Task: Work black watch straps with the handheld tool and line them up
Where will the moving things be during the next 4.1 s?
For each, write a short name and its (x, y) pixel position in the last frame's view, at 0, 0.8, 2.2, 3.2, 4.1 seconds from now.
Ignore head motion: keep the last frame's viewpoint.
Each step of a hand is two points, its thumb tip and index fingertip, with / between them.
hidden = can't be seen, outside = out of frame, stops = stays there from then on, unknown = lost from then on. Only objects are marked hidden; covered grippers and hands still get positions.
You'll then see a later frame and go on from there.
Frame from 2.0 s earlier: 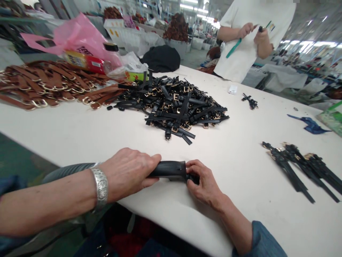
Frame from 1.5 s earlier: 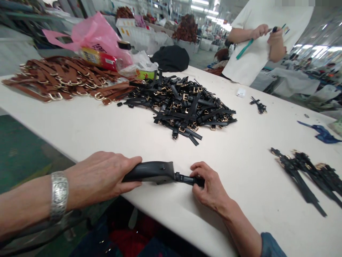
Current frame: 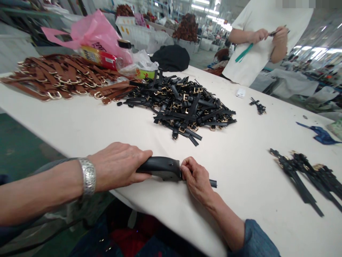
black electric trimmer: (157, 167) (162, 167) (167, 164) (166, 179) (150, 173)
black watch strap with gold buckle: (193, 179) (192, 179) (192, 175) (199, 190) (195, 190)
left hand: (146, 173)/(142, 167) (150, 173)/(145, 169) (156, 172)/(150, 167) (156, 187)/(151, 183) (140, 182)/(135, 176)
right hand: (182, 167)/(183, 172) (188, 181)/(183, 180) (189, 179)/(188, 177) (193, 194)/(196, 188) (192, 198)/(193, 191)

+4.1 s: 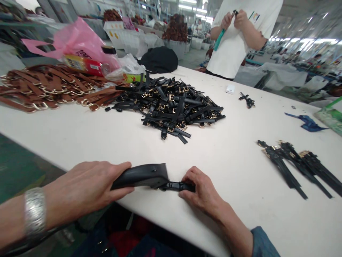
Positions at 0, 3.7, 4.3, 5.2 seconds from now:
black electric trimmer: (139, 176) (127, 178) (145, 175) (147, 174)
black watch strap with gold buckle: (183, 187) (277, 177) stops
black watch strap with gold buckle: hidden (196, 182) (189, 184) (189, 188)
left hand: (128, 185)/(124, 179) (114, 187)/(113, 188) (137, 183)/(132, 180) (137, 184)/(131, 181)
right hand: (183, 195)/(182, 189) (205, 188)/(199, 186) (180, 182)/(180, 179) (179, 186)/(177, 185)

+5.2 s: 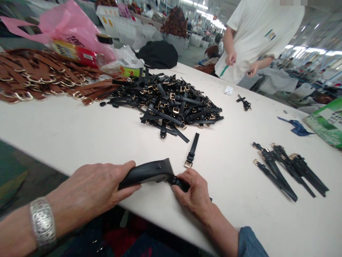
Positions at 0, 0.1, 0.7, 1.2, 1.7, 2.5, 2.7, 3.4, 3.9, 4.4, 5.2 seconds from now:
black electric trimmer: (145, 173) (146, 175) (145, 176) (144, 177) (153, 175) (146, 176) (153, 172) (153, 172) (142, 178) (143, 174) (153, 174)
left hand: (135, 184)/(128, 180) (135, 184)/(129, 181) (135, 187)/(130, 182) (134, 187)/(129, 180) (142, 185)/(135, 180) (134, 181)/(131, 178) (143, 178)/(136, 173) (145, 179)/(139, 174) (131, 180)/(127, 180) (133, 180)/(129, 177) (143, 183)/(136, 179)
right hand: (177, 185)/(176, 185) (175, 186)/(173, 187) (180, 189)/(179, 189) (180, 186)/(176, 183) (180, 182)/(176, 186) (179, 174)/(177, 178) (180, 173)/(178, 178) (183, 188)/(181, 186) (182, 188)/(180, 186) (183, 188)/(181, 185) (183, 188)/(182, 184)

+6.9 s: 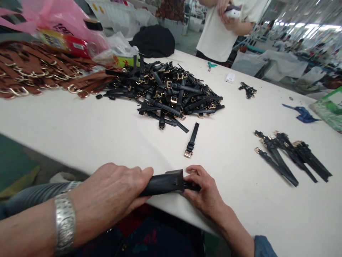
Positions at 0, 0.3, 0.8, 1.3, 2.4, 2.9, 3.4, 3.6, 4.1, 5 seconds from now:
black electric trimmer: (158, 184) (164, 175) (161, 180) (139, 182) (145, 178) (132, 174) (120, 170) (125, 165) (140, 172) (140, 171)
black watch strap with gold buckle: (191, 186) (193, 185) (193, 184) (189, 184) (187, 186) (274, 159) stops
black watch strap with gold buckle: (192, 141) (192, 141) (192, 141) (192, 141) (192, 141) (192, 141) (189, 153) (184, 167) (185, 173) (182, 175)
left hand: (138, 193)/(138, 191) (151, 182)/(146, 178) (149, 188)/(145, 186) (124, 191)/(121, 188) (133, 189)/(132, 182) unknown
right hand: (185, 190)/(181, 185) (188, 188)/(186, 185) (188, 187)/(184, 185) (185, 188)/(182, 183) (174, 188)/(176, 185) (238, 147)/(234, 135) (188, 156)/(182, 155) (181, 170)/(174, 164) (175, 175)/(173, 171) (177, 176)/(172, 167)

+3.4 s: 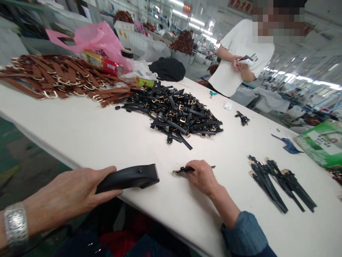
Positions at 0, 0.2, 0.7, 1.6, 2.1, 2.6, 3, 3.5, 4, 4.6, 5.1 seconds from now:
black electric trimmer: (127, 178) (133, 174) (146, 182) (146, 181) (145, 180) (156, 175) (153, 181) (143, 178) (157, 170) (157, 172) (145, 180)
black watch strap with gold buckle: (192, 169) (188, 183) (188, 189) (187, 190) (188, 191) (188, 192) (189, 191) (188, 191) (188, 189) (188, 189) (185, 187)
left hand: (117, 185)/(110, 184) (123, 182)/(115, 180) (136, 191)/(131, 185) (136, 191)/(131, 185) (136, 189)/(128, 188) (146, 184)/(139, 177) (142, 188)/(136, 185) (134, 188)/(126, 184) (148, 178)/(141, 172) (149, 182)/(142, 176) (136, 190)/(127, 187)
right hand: (190, 173)/(185, 171) (182, 186)/(177, 179) (177, 190)/(176, 186) (180, 191)/(176, 181) (178, 189)/(175, 186) (180, 191)/(181, 188) (180, 190)/(181, 190) (179, 191)/(181, 191) (183, 194)/(182, 189) (184, 191)/(180, 186) (183, 188)/(173, 180)

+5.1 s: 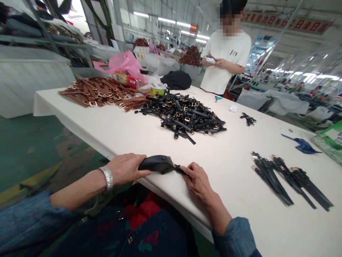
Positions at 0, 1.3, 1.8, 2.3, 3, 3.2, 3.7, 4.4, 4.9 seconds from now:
black electric trimmer: (155, 164) (160, 157) (156, 169) (167, 166) (157, 163) (154, 165) (165, 158) (162, 156) (157, 157)
black watch strap with gold buckle: (188, 174) (188, 177) (186, 182) (188, 183) (188, 178) (188, 179) (188, 179) (188, 177) (183, 179)
left hand: (149, 170)/(142, 169) (153, 162)/(147, 160) (146, 173)/(142, 174) (158, 170)/(155, 168) (150, 167)/(144, 166) (148, 169)/(142, 170) (158, 164)/(152, 162) (156, 160)/(150, 158) (149, 162)/(144, 159)
right hand: (187, 176)/(178, 169) (188, 179)/(184, 178) (187, 178)/(182, 182) (184, 182)/(184, 182) (186, 181)/(182, 173) (185, 181)/(180, 174) (185, 181)/(181, 175) (184, 180)/(182, 174) (185, 180)/(180, 180)

